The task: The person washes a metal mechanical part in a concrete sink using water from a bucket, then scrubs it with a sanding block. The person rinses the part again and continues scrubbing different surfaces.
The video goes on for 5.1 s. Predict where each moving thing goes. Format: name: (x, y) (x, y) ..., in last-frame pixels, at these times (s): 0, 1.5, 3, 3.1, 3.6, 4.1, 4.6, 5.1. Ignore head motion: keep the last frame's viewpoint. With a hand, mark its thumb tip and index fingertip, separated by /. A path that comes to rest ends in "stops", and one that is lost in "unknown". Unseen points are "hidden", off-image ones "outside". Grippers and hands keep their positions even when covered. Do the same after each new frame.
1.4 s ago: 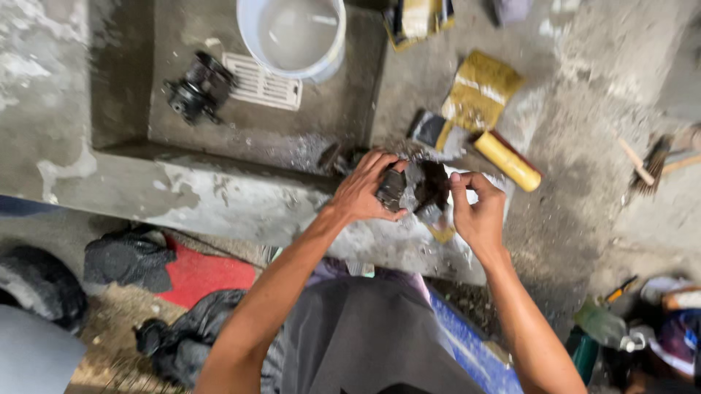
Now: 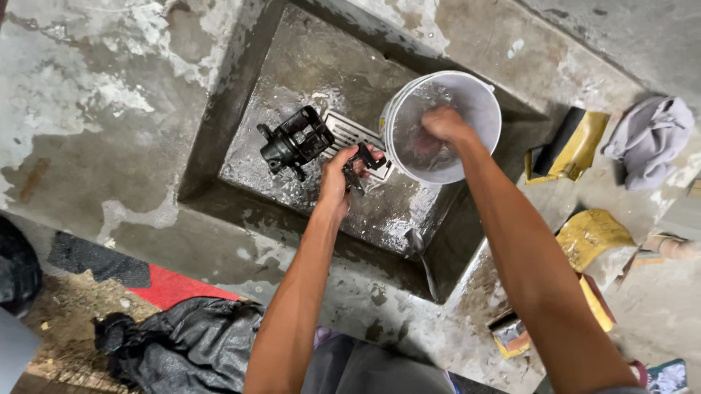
black metal caliper bracket: (363, 164) (345, 164) (313, 156) (312, 164) (336, 166) (350, 172) (350, 172) (354, 184)
left hand: (357, 142)/(375, 143) (324, 120)/(333, 145) (280, 151)/(294, 152) (286, 148)/(301, 149) (323, 143)/(335, 141) (334, 151)/(347, 146) (312, 156)/(327, 164) (336, 165)/(333, 175)
right hand: (417, 117)/(409, 135) (397, 116)/(387, 136) (386, 120)/(365, 132) (369, 141)/(350, 140) (404, 103)/(392, 121) (411, 119)/(416, 120) (423, 126)/(437, 117) (406, 113)/(396, 131)

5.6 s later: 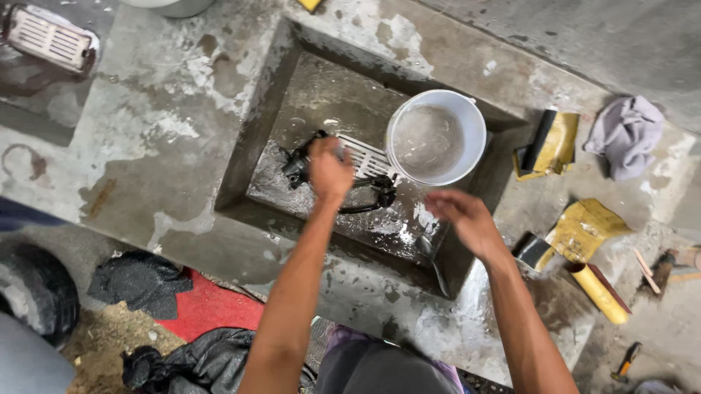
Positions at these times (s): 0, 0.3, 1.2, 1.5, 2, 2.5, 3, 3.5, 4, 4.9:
black metal caliper bracket: (365, 194) (365, 194) (365, 194) (365, 194) (365, 194) (362, 197) (370, 192) (378, 188) (388, 197) (425, 213)
left hand: (350, 143)/(337, 134) (333, 181)/(307, 144) (323, 191)/(314, 158) (334, 202)/(320, 174) (332, 196)/(317, 174) (340, 207)/(321, 179) (341, 183)/(328, 167) (389, 205)/(370, 202) (398, 205)/(373, 211) (375, 227)/(374, 200)
right hand: (441, 206)/(428, 197) (479, 282)/(470, 273) (451, 259)/(450, 250) (464, 258)/(462, 251) (605, 264)/(597, 252) (478, 256)/(509, 220) (466, 259)/(495, 222) (467, 257)/(495, 220) (445, 221)/(445, 211) (450, 248)/(454, 242)

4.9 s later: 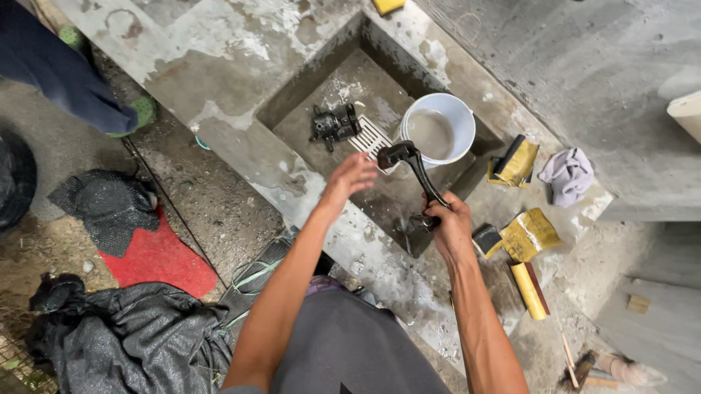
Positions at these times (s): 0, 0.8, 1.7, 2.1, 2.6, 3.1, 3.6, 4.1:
black metal caliper bracket: (416, 175) (405, 204) (357, 222) (357, 218) (354, 220) (352, 222) (353, 221) (355, 204)
left hand: (377, 171)/(378, 162) (364, 201)/(373, 164) (331, 223)/(335, 206) (331, 223)/(338, 205) (331, 221)/(334, 201) (335, 227)/(336, 206) (332, 227)/(333, 195) (338, 202)/(336, 191)
right hand: (426, 210)/(431, 204) (431, 227)/(452, 192) (379, 233)/(384, 231) (378, 233)/(383, 230) (377, 235)/(379, 228) (373, 239)/(376, 233) (364, 256)/(377, 228) (383, 222)/(379, 214)

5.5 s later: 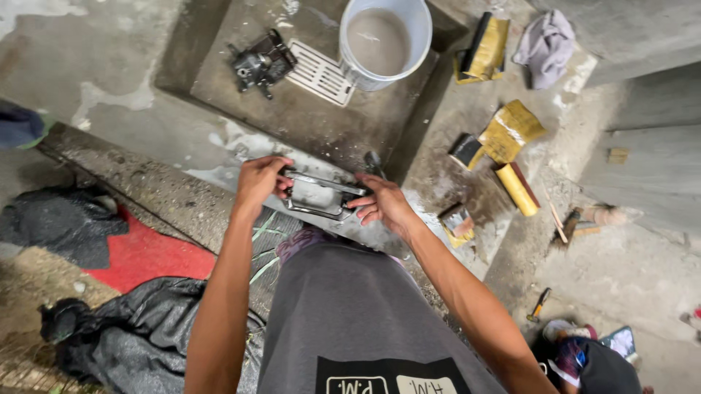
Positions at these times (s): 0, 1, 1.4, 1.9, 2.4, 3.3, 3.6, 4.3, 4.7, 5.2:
yellow-backed red sandpaper sheet: (517, 189) (443, 176) (427, 172) (429, 179) (422, 174) (414, 191) (411, 185) (412, 184) (415, 175) (413, 184)
left hand: (280, 160)/(289, 162) (401, 167)/(403, 153) (418, 166)/(416, 148) (401, 157)/(412, 149) (409, 162)/(410, 137) (414, 152)/(412, 154) (411, 147)/(406, 148) (406, 158)/(402, 156) (403, 173)/(410, 144) (400, 175)/(416, 160)
right hand: (385, 181)/(374, 177) (470, 172)/(463, 160) (450, 169)/(453, 158) (462, 165)/(462, 162) (470, 162)/(458, 151) (423, 171)/(426, 168) (432, 175)/(437, 179) (423, 177)/(427, 176) (416, 186)/(433, 151) (406, 193)/(432, 152)

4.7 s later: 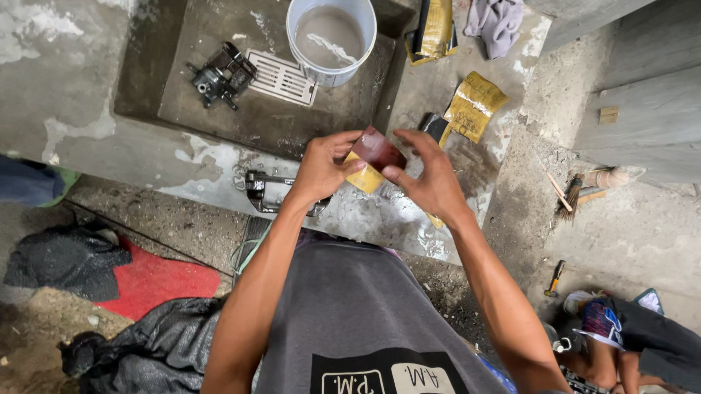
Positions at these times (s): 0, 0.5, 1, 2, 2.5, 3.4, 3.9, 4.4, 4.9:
yellow-backed red sandpaper sheet: (373, 160) (373, 168) (385, 176) (385, 178) (387, 172) (396, 167) (400, 136) (507, 130) (492, 199)
curled yellow sandpaper half: hidden hidden hidden hidden hidden hidden hidden (341, 108) (471, 140)
left hand: (368, 160)/(370, 131) (365, 163)/(379, 146) (377, 146)/(374, 143) (397, 136)/(395, 147) (406, 148)/(401, 145) (397, 136)/(391, 144) (371, 98)/(373, 115) (328, 73)/(336, 84) (423, 133)/(403, 109)
right hand: (379, 171)/(391, 134) (372, 179)/(391, 135) (392, 144)/(393, 145) (401, 133)/(401, 139) (399, 162)/(407, 156) (397, 148)/(401, 149) (435, 103)/(433, 118) (515, 106)/(512, 113) (497, 169)/(495, 161)

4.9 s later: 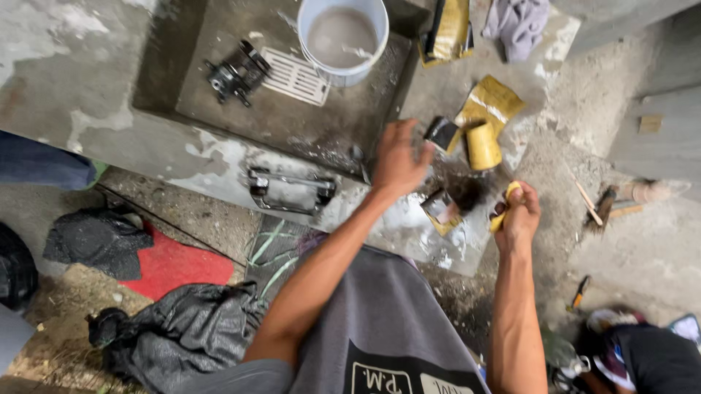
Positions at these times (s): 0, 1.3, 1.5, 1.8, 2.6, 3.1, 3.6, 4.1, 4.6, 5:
yellow-backed red sandpaper sheet: (504, 208) (405, 184) (400, 171) (379, 164) (381, 159) (384, 164) (407, 189) (407, 189) (402, 196) (404, 200)
small wooden sanding block: (441, 209) (448, 203) (417, 191) (397, 188) (399, 187) (407, 180) (409, 178) (410, 177) (403, 187) (401, 192)
left hand: (431, 137)/(411, 110) (398, 188)/(398, 175) (390, 180)/(393, 170) (380, 175)/(381, 161) (377, 157)/(383, 150) (357, 149)/(389, 153) (397, 184)/(396, 161) (398, 197)/(402, 179) (393, 197)/(392, 184) (392, 210)/(391, 197)
right hand: (511, 176)/(509, 168) (461, 195)/(448, 195) (431, 194)/(435, 183) (409, 193)/(418, 177) (404, 187)/(420, 173) (408, 180)/(414, 167) (418, 186)/(413, 162) (404, 185)/(412, 169) (406, 190)/(411, 181) (405, 202)/(406, 192)

